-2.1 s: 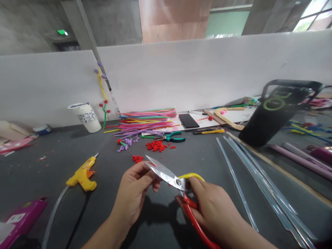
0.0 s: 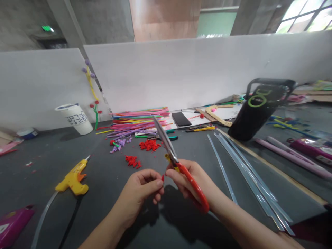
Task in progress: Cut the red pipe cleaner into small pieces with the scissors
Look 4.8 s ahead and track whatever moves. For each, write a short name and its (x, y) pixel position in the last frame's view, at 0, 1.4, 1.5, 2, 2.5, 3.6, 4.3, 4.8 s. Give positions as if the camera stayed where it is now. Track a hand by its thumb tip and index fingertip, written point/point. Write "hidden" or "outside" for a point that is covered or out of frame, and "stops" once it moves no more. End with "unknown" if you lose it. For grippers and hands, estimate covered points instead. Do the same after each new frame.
scissors with red and yellow handles: (176, 163) (167, 179) (166, 179) (166, 179) (165, 178) (166, 178) (172, 165) (172, 169)
small red pipe cleaner piece: (163, 178) (140, 163) (140, 163) (140, 163) (138, 162) (139, 164) (163, 180) (163, 186)
left hand: (163, 181)/(162, 184) (143, 168)/(142, 167) (142, 168)/(142, 167) (141, 167)/(142, 165) (140, 167)/(142, 166) (140, 165)/(141, 164) (164, 183)/(163, 188) (164, 177)/(167, 190)
right hand: (166, 172)/(172, 180) (164, 192)/(174, 189) (163, 192)/(173, 189) (164, 192)/(173, 190) (163, 190)/(172, 188) (164, 191)/(173, 190) (165, 177)/(168, 184) (166, 184)/(168, 185)

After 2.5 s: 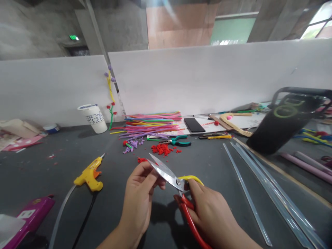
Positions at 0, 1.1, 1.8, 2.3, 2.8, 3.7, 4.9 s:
scissors with red and yellow handles: (180, 185) (180, 185) (190, 172) (190, 176) (199, 169) (186, 174) (199, 153)
small red pipe cleaner piece: (157, 165) (157, 167) (181, 187) (181, 193) (186, 187) (180, 188) hidden
left hand: (158, 170)/(160, 169) (158, 168)/(159, 168) (182, 190)/(181, 195) (182, 184)/(185, 198) (180, 184)/(181, 204) (182, 190)/(181, 191) (170, 152)/(169, 147)
right hand: (178, 197)/(187, 196) (179, 199)/(187, 198) (183, 184)/(185, 191) (183, 191)/(186, 193) (187, 181)/(190, 185) (180, 186)/(184, 188) (192, 159)/(198, 167)

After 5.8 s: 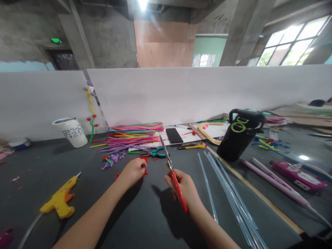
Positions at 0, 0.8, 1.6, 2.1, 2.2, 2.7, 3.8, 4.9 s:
scissors with red and yellow handles: (172, 170) (171, 172) (178, 182) (161, 176) (158, 173) (152, 191) (151, 205) (151, 224)
small red pipe cleaner piece: hidden hidden hidden (125, 191) (124, 190) (126, 202) (141, 229) (114, 218)
left hand: (147, 168)/(147, 165) (136, 178)/(137, 180) (127, 179)/(128, 181) (132, 178)/(130, 178) (131, 177)/(130, 174) (128, 198)/(126, 195) (140, 235)/(140, 238) (117, 224)/(116, 224)
right hand: (165, 177)/(168, 182) (166, 178)/(172, 186) (172, 195)/(185, 195) (154, 182)/(160, 192) (150, 178)/(155, 188) (140, 210)/(144, 203) (145, 227)/(146, 230) (144, 247)/(155, 234)

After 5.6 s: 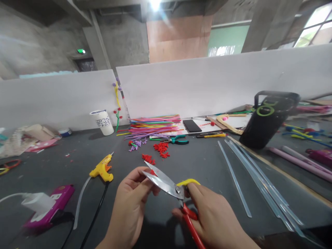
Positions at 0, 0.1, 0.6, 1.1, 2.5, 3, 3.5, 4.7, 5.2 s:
scissors with red and yellow handles: (180, 192) (180, 193) (179, 192) (179, 193) (188, 172) (184, 180) (184, 186) (182, 192) (181, 192)
small red pipe cleaner piece: (153, 172) (152, 172) (152, 172) (151, 172) (176, 191) (169, 186) (162, 181) (155, 175) (156, 173)
left hand: (154, 177)/(153, 175) (155, 176)/(154, 175) (154, 175)/(154, 176) (154, 177)/(154, 178) (176, 195)/(172, 186) (180, 200)/(181, 200) (163, 179)/(162, 183) (158, 181)/(159, 181) (158, 180)/(157, 178)
right hand: (175, 209)/(186, 201) (174, 208)/(185, 201) (175, 209)/(186, 201) (174, 207)/(186, 204) (178, 187)/(178, 190) (185, 198)/(184, 197) (180, 202)/(188, 193) (176, 207)/(189, 201) (178, 203)/(191, 205)

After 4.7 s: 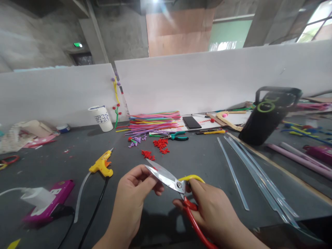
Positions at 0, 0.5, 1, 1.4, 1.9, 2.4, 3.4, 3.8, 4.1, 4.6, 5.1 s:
scissors with red and yellow handles: (181, 187) (181, 186) (191, 167) (189, 171) (187, 176) (187, 175) (182, 187) (182, 187) (181, 187) (192, 171) (187, 175)
small red pipe cleaner piece: (155, 169) (156, 168) (179, 191) (181, 190) (179, 193) (167, 177) (157, 170) (157, 168) (156, 169) (175, 186) (182, 199)
left hand: (158, 176)/(159, 176) (158, 175)/(157, 173) (183, 196)/(183, 201) (183, 191)/(184, 199) (183, 195)/(183, 198) (170, 179)/(170, 184) (160, 174)/(162, 175) (160, 174)/(162, 176) (158, 174)/(160, 175) (178, 187)/(178, 192) (185, 201)/(186, 205)
right hand: (176, 200)/(188, 195) (177, 197)/(190, 199) (181, 185)/(179, 186) (181, 187)/(185, 192) (180, 190)/(182, 192) (183, 193)/(188, 186) (181, 198)/(189, 197) (181, 199)/(188, 197) (181, 198)/(191, 199) (182, 185)/(181, 188) (182, 195)/(184, 197)

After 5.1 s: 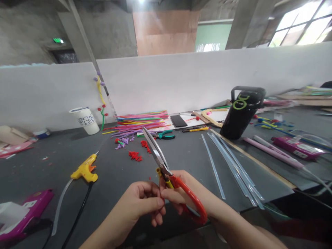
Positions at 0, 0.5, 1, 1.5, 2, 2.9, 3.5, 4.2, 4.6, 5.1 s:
scissors with red and yellow handles: (167, 174) (169, 170) (173, 168) (163, 182) (163, 186) (162, 185) (171, 164) (170, 164) (169, 163) (174, 157)
small red pipe cleaner piece: (162, 197) (164, 194) (153, 182) (136, 168) (135, 170) (134, 169) (156, 184) (161, 187) (150, 176) hidden
left hand: (165, 199)/(165, 203) (163, 196)/(162, 196) (158, 187)/(156, 189) (138, 172)/(138, 175) (138, 175)/(138, 178) (137, 174)/(135, 178) (161, 188)/(158, 191) (160, 189)/(162, 198) (149, 175)/(149, 180) (135, 153)/(134, 152)
right hand: (162, 193)/(164, 195) (166, 188)/(167, 191) (164, 182)/(168, 184) (161, 196)/(168, 189) (161, 198)/(170, 195) (160, 197)/(169, 196) (161, 179)/(162, 182) (163, 180)/(165, 186) (163, 173)/(167, 178) (174, 164)/(176, 167)

